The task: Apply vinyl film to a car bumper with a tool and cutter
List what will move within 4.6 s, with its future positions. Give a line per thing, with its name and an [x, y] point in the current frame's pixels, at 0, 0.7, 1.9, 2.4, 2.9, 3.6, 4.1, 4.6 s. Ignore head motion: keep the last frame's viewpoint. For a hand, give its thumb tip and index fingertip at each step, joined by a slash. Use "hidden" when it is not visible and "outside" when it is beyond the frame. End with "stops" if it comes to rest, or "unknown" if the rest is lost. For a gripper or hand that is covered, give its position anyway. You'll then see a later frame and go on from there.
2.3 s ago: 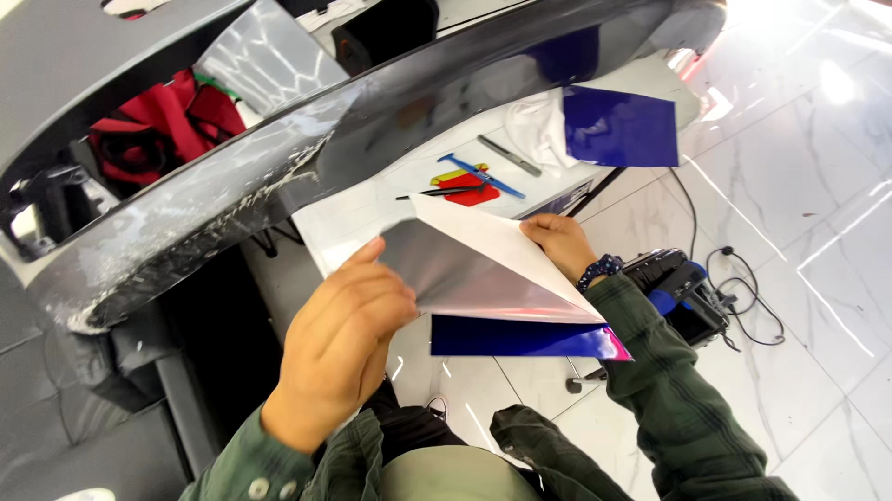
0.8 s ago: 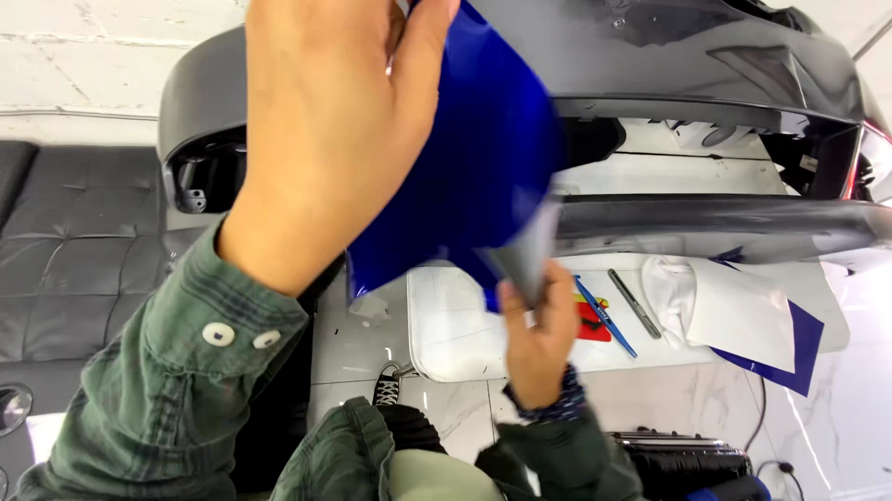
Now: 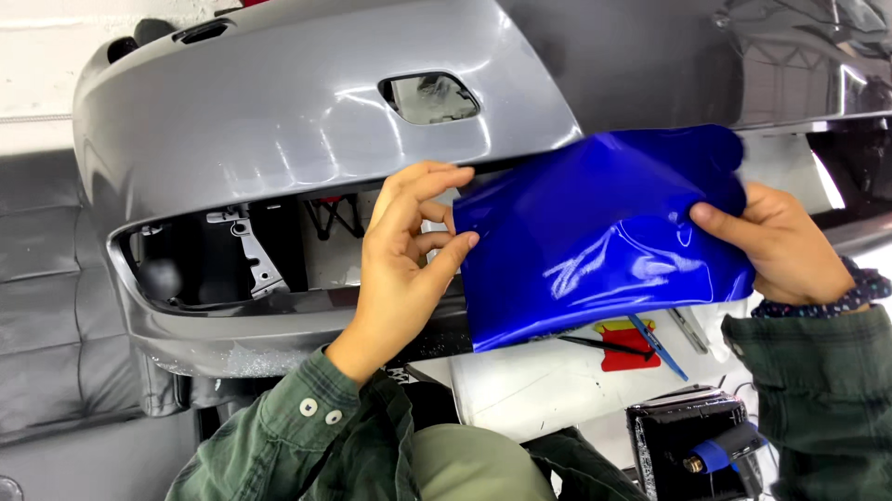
glossy blue vinyl film piece: [602, 234] [576, 213] [585, 201] [575, 207] [595, 195] [608, 188] [636, 208] [690, 207]
left hand: [472, 234]/[475, 177] [452, 214]/[431, 173] [456, 206]/[452, 174] [459, 200]/[452, 172] [480, 201]/[468, 171] [672, 309]/[651, 242] [713, 266]/[690, 256] [716, 290]/[726, 300]
right hand: [695, 211]/[682, 213] [649, 236]/[645, 196] [611, 204]/[734, 54] [581, 156]/[650, 76] unknown

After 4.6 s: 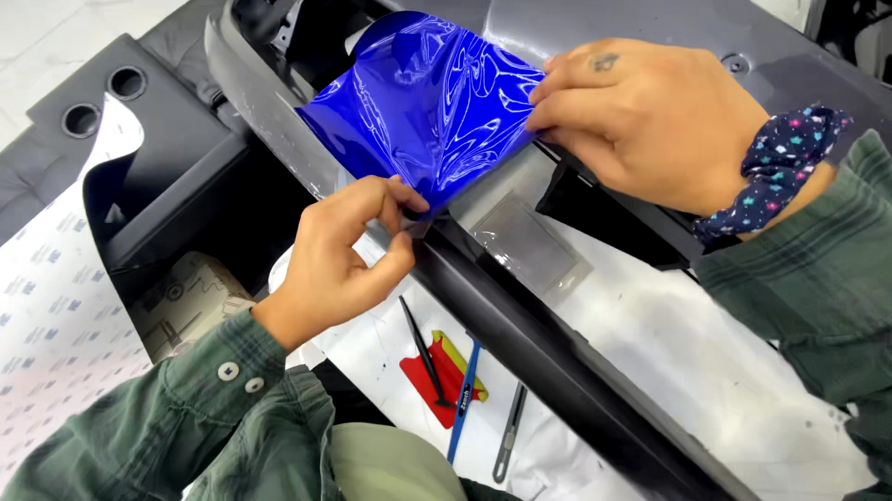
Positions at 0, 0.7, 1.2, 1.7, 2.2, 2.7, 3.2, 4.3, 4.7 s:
glossy blue vinyl film piece: [425, 109] [434, 127] [419, 118] [409, 141] [356, 102] [361, 58] [373, 67] [392, 87] [395, 81]
left hand: [399, 236]/[385, 241] [447, 250]/[445, 242] [428, 271]/[422, 225] [355, 98]/[354, 76] [287, 85]/[324, 76] [255, 57]/[273, 44] [309, 48]/[322, 40] [334, 66]/[322, 68] [249, 123]/[298, 90]
right hand: [550, 126]/[531, 128] [526, 193]/[516, 197] [512, 201]/[506, 196] [447, 126]/[442, 68] [420, 109]/[423, 60] [218, 147]/[302, 89] [279, 110]/[280, 117] [289, 135]/[304, 110] [380, 216]/[390, 193]

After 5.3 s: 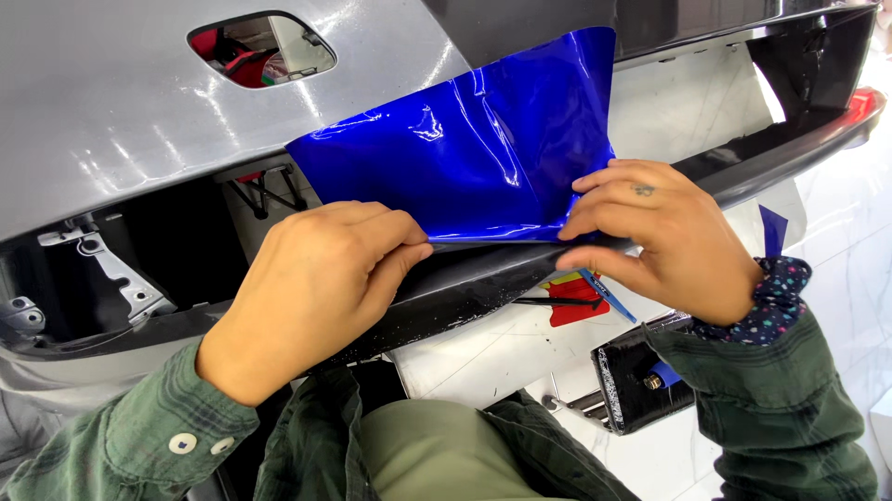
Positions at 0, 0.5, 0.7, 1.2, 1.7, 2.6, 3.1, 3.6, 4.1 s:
glossy blue vinyl film piece: [467, 150] [466, 146] [469, 141] [459, 153] [448, 151] [468, 159] [461, 177] [469, 178] [476, 161]
red squeegee with yellow edge: [573, 298] [573, 298] [573, 298] [573, 298] [573, 298] [573, 298] [580, 301] [588, 283] [660, 314]
thin black pick tool: [555, 301] [555, 301] [555, 301] [555, 301] [555, 301] [555, 301] [555, 301] [564, 274] [621, 284]
left hand: [420, 243]/[411, 253] [417, 244]/[407, 259] [399, 235]/[393, 249] [417, 289]/[409, 285] [427, 312]/[406, 277] [345, 242]/[342, 264] [378, 252]/[366, 260] [356, 239]/[361, 256] [364, 215]/[340, 215]
right hand: [569, 238]/[569, 233] [567, 219]/[570, 225] [566, 198]/[581, 201] [576, 237]/[541, 212] [512, 199]/[543, 191] [650, 246]/[686, 241] [607, 330]/[572, 294] [610, 289]/[583, 264] [685, 315]/[657, 305]

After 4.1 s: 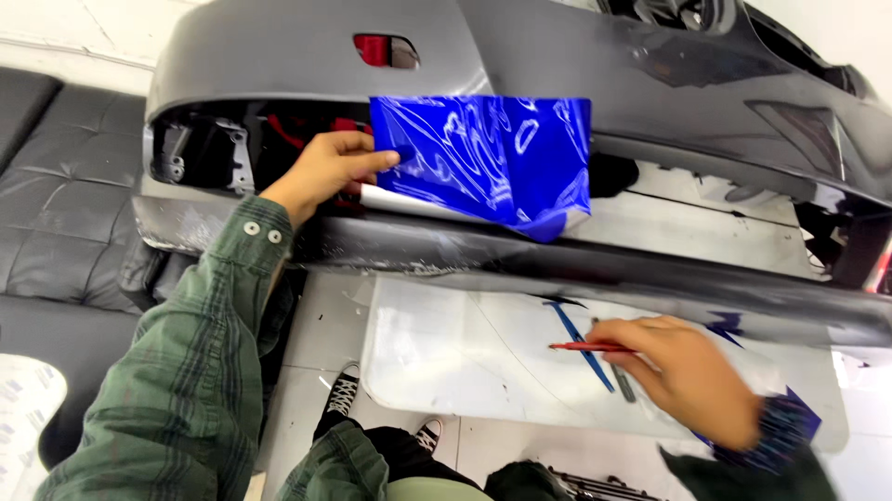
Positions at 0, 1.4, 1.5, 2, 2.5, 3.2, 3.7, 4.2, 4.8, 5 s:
glossy blue vinyl film piece: [485, 160] [456, 128] [455, 127] [462, 128] [456, 137] [452, 133] [450, 128] [446, 127] stops
red squeegee with yellow edge: [592, 347] [479, 148] [481, 148] [517, 130] [504, 118] [515, 124] [508, 115] [508, 93] [507, 113] [507, 114]
left hand: [396, 152]/[384, 159] [380, 128]/[371, 118] [378, 125]/[370, 120] [378, 121]/[369, 120] [379, 124]/[373, 121] [375, 121]/[376, 113] [377, 116]/[386, 116] stops
right hand: [610, 348]/[591, 333] [482, 169]/[463, 145] [486, 171]/[465, 146] [502, 150]/[498, 152] [481, 128]/[482, 133] [532, 123]/[514, 117] [483, 125]/[479, 119] [479, 90]/[473, 103] [481, 116]/[477, 118] [481, 106]/[481, 121]

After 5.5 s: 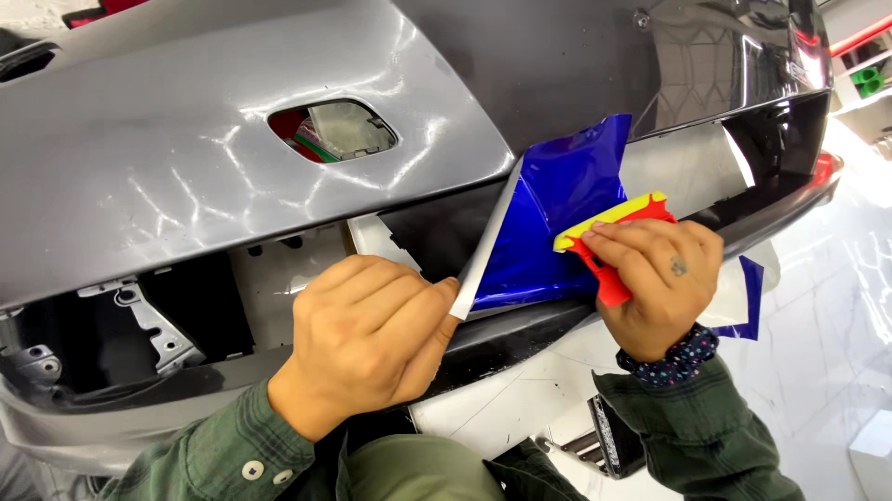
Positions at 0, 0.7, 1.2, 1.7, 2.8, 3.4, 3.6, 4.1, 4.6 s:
glossy blue vinyl film piece: [546, 216] [630, 246] [548, 248] [493, 249] [479, 241] [481, 257] [489, 250] [480, 249] [494, 248]
red squeegee with yellow edge: [616, 244] [626, 253] [629, 288] [550, 241] [533, 230] [535, 206] [543, 215] [537, 234] [518, 244]
left hand: [443, 297]/[444, 297] [545, 338]/[524, 333] [416, 265]/[413, 281] [378, 249]/[371, 271] [372, 244]/[372, 232] [425, 305]/[407, 307] [415, 293]/[409, 302] [414, 294]/[411, 295] [417, 284]/[379, 306]
right hand: [590, 231]/[587, 236] [599, 251]/[599, 249] [637, 277]/[610, 273] [548, 248]/[523, 242] [539, 218]/[505, 214] [526, 228]/[545, 181] [524, 231]/[557, 194] [514, 238]/[545, 214] [509, 254]/[540, 213]

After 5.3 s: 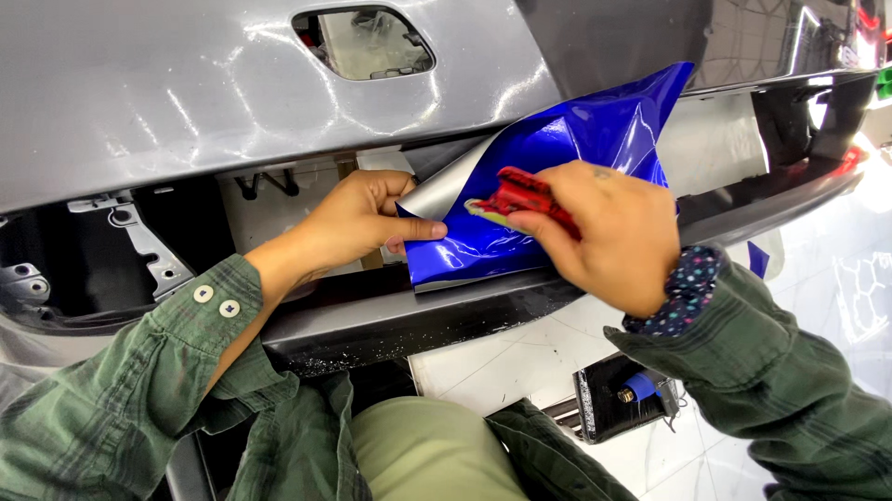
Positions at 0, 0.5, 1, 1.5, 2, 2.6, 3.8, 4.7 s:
glossy blue vinyl film piece: [537, 174] [541, 168] [540, 175] [545, 171] [543, 177] [563, 152] [554, 157] [558, 171]
red squeegee with yellow edge: [519, 202] [523, 203] [537, 196] [528, 196] [527, 201] [520, 199] [472, 249] [580, 182]
left hand: [442, 236]/[422, 223] [445, 236]/[431, 231] [451, 323]/[435, 254] [451, 318]/[440, 281] [441, 358]/[434, 310] [453, 245]/[426, 245] [456, 307]/[417, 248] [464, 266]/[459, 271]
right hand: [513, 211]/[536, 177] [515, 211]/[534, 180] [533, 209]/[555, 182] [518, 215]/[558, 190] [515, 218]/[560, 195] [507, 219]/[548, 197] [482, 256]/[503, 253] [589, 198]/[581, 166]

